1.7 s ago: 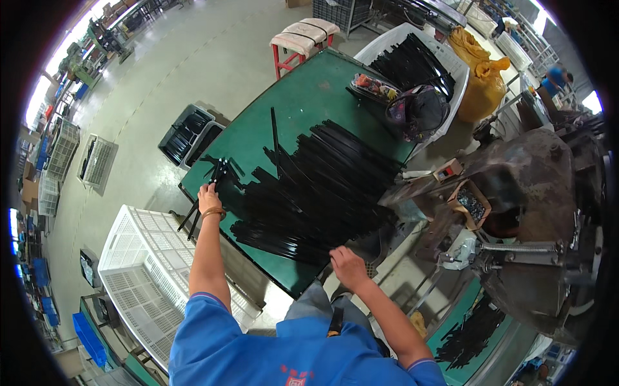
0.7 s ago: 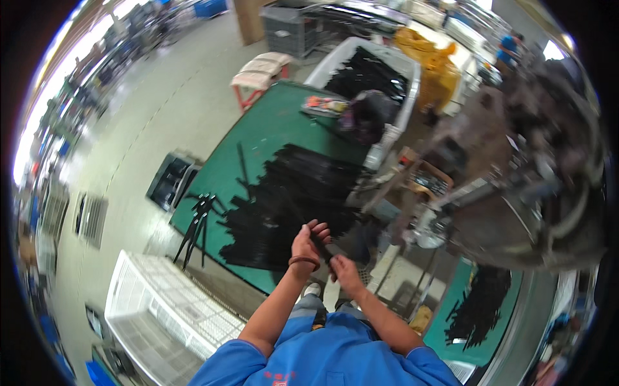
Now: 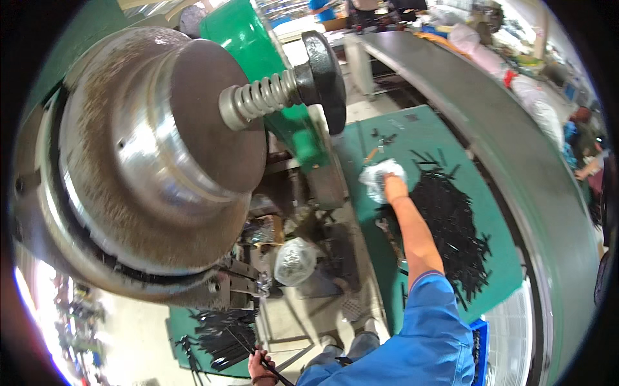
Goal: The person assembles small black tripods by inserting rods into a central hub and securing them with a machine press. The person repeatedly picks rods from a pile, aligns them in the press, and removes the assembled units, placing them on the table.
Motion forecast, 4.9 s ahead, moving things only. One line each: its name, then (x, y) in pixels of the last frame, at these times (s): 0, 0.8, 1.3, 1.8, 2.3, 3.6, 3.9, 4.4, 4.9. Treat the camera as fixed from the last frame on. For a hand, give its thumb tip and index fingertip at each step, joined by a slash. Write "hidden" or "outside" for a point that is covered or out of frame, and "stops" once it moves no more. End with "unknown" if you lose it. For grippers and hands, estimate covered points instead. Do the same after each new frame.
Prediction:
long black metal strip: (259, 359) (266, 360) (263, 332) (257, 334) (253, 319) (277, 317) (277, 318) (282, 317) (269, 322)
long black metal strip: (257, 359) (264, 360) (261, 333) (255, 334) (249, 320) (276, 317) (276, 319) (279, 314) (290, 317)
left hand: (255, 351)/(254, 347) (265, 355)/(265, 351) (258, 326)/(258, 320) (253, 326)/(255, 321) (245, 317)/(254, 310) (272, 307)/(279, 302) (272, 306)/(278, 303) (275, 309)/(281, 311) (267, 325)/(275, 322)
right hand: (388, 183)/(386, 179) (369, 174)/(371, 175) (376, 7)/(367, 13) (81, 30)/(95, 21) unknown

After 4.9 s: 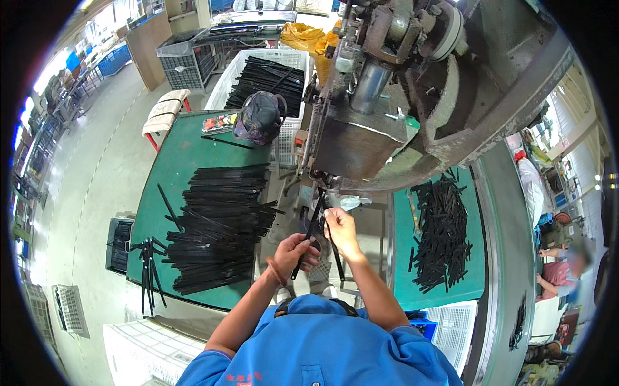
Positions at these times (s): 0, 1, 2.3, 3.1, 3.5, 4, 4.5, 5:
long black metal strip: (308, 238) (306, 237) (303, 252) (291, 256) (301, 260) (305, 254) stops
long black metal strip: (332, 239) (337, 239) (321, 252) (307, 256) (316, 257) (321, 252) stops
short black metal strip: hidden hidden hidden hidden (449, 238) (334, 205) (327, 210) (333, 211)
short black metal strip: hidden hidden hidden hidden (449, 240) (335, 210) (328, 221) (356, 265)
left hand: (307, 240)/(312, 241) (308, 240)/(312, 238) (309, 225)/(307, 232) (291, 228)/(293, 233) (299, 228)/(302, 235) (310, 228)/(314, 233) (316, 227)/(319, 232) (317, 226)/(320, 232)
right hand: (326, 211)/(325, 218) (332, 220)/(332, 229) (323, 194)/(322, 198) (431, 249)/(438, 251) (447, 242)/(448, 245) (332, 209)/(334, 214) (335, 216)/(336, 224) (357, 259)/(353, 267)

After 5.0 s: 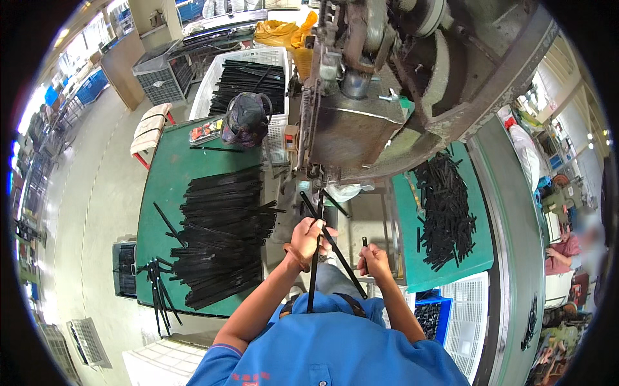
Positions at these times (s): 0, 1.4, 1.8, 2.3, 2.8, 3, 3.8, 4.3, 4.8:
long black metal strip: (315, 251) (276, 284) (285, 288) (310, 271) (311, 270) (313, 269) (335, 248) stops
long black metal strip: (334, 246) (288, 273) (297, 276) (327, 270) (329, 270) (328, 268) (353, 239) stops
short black metal strip: (335, 203) (265, 224) (270, 222) (315, 210) (325, 212) (328, 212) (358, 188) (357, 191) (358, 182)
short black metal strip: (365, 254) (320, 206) (311, 209) (311, 209) (313, 204) (314, 204) (313, 209) (312, 208) (314, 203)
left hand: (320, 220)/(324, 226) (260, 262)/(267, 261) (266, 265)/(273, 264) (300, 253)/(306, 253) (306, 252)/(312, 252) (308, 251)/(315, 253) (336, 217)/(340, 221) stops
right hand: (364, 247)/(362, 256) (319, 197)/(318, 209) (331, 175)/(333, 168) (338, 163)/(338, 156) (321, 184)/(324, 191) (320, 184)/(324, 191) (363, 236)/(353, 237) (349, 252)/(343, 253) (354, 251)/(348, 253)

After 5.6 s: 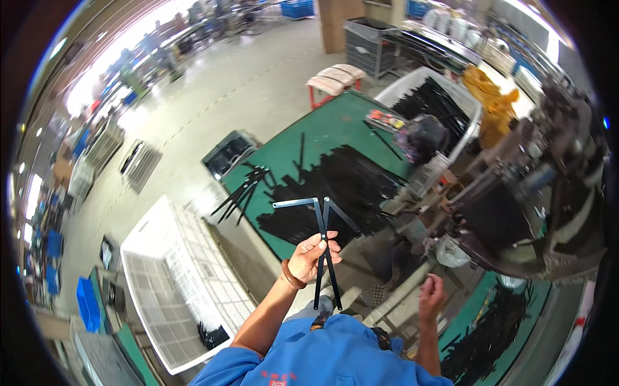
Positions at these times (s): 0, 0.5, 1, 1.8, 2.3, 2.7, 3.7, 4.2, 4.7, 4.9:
long black metal strip: (327, 254) (271, 268) (252, 239) (242, 200) (246, 196) stops
long black metal strip: (321, 256) (265, 270) (249, 241) (239, 200) (242, 193) stops
short black metal strip: (294, 203) (229, 228) (235, 208) hidden hidden hidden hidden hidden hidden hidden
short black metal strip: (343, 216) (278, 219) hidden hidden hidden hidden hidden hidden hidden hidden
long black metal strip: hidden hidden (318, 232) (315, 237) (336, 242) (315, 204) (408, 266) (407, 265) (409, 268) (409, 270)
long black metal strip: hidden hidden (320, 234) (317, 240) (339, 248) (405, 284) (410, 266) stops
left hand: (323, 242)/(335, 233) (267, 256)/(275, 246) (251, 224)/(256, 219) (253, 199)/(250, 188) (336, 235)/(340, 234) (311, 225)/(313, 230) (407, 269)/(406, 277) stops
right hand: (429, 280)/(429, 276) (320, 245)/(326, 227) (329, 240)/(332, 238) (328, 246)/(334, 244) (348, 260)/(345, 263) (425, 298)/(419, 293) (452, 239)/(456, 233) (450, 246)/(452, 247) (452, 243)/(454, 243) (425, 255)/(421, 258)

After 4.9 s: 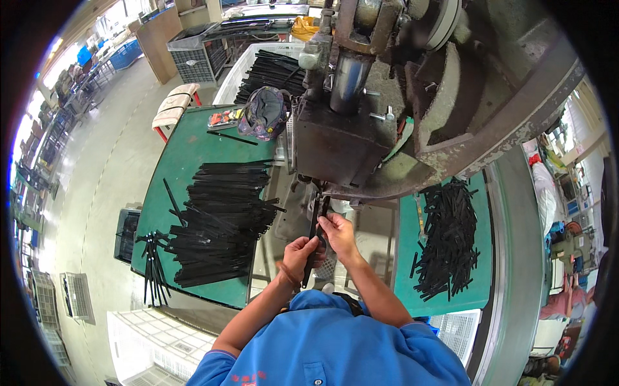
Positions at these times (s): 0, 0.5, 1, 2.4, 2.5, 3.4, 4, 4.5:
long black metal strip: (315, 241) (302, 237) (298, 236) (300, 253) (301, 254) (294, 260) (291, 261) (296, 258)
long black metal strip: (313, 236) (327, 241) (325, 241) (317, 251) (319, 250) (313, 254) stops
left hand: (313, 238)/(319, 244) (295, 253)/(300, 251) (291, 252)/(297, 251) (309, 227)/(309, 232) (310, 227)/(310, 232) (304, 225)/(301, 232) (294, 227)/(294, 234) (298, 229)/(296, 237)
right hand: (321, 218)/(320, 222) (320, 208)/(318, 216) (322, 225)/(320, 233) (345, 177)/(346, 172) (347, 175)/(348, 170) (315, 197)/(316, 200) (430, 247)/(437, 240) (446, 244)/(448, 244)

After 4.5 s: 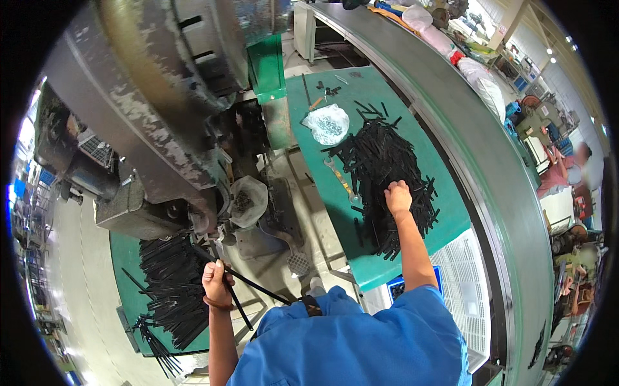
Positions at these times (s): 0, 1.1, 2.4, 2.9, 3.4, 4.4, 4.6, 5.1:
long black metal strip: (230, 288) (230, 286) (227, 288) (202, 316) (208, 324) (222, 302) (224, 299) (229, 292)
long black metal strip: (242, 277) (243, 276) (239, 279) (209, 304) (215, 312) (235, 298) (240, 297) (247, 292)
short black metal strip: (396, 187) (221, 230) (226, 234) (184, 272) (186, 282) (219, 258) (225, 254) (237, 245)
short black metal strip: (398, 189) (232, 236) (290, 258) (219, 238) (210, 244) (199, 242) (204, 238) (208, 234)
left hand: (218, 262)/(221, 270) (223, 256)/(231, 258) (217, 256)/(227, 258) (185, 296)/(193, 293) (189, 307)/(197, 304) (213, 283)/(222, 283) (217, 278)/(227, 279) (224, 267)/(234, 270)
right hand: (388, 191)/(391, 189) (229, 235)/(232, 238) (291, 260)/(290, 266) (218, 240)/(223, 247) (208, 246)/(212, 254) (210, 227)/(213, 220) (212, 227)/(218, 225) (224, 213)/(227, 219)

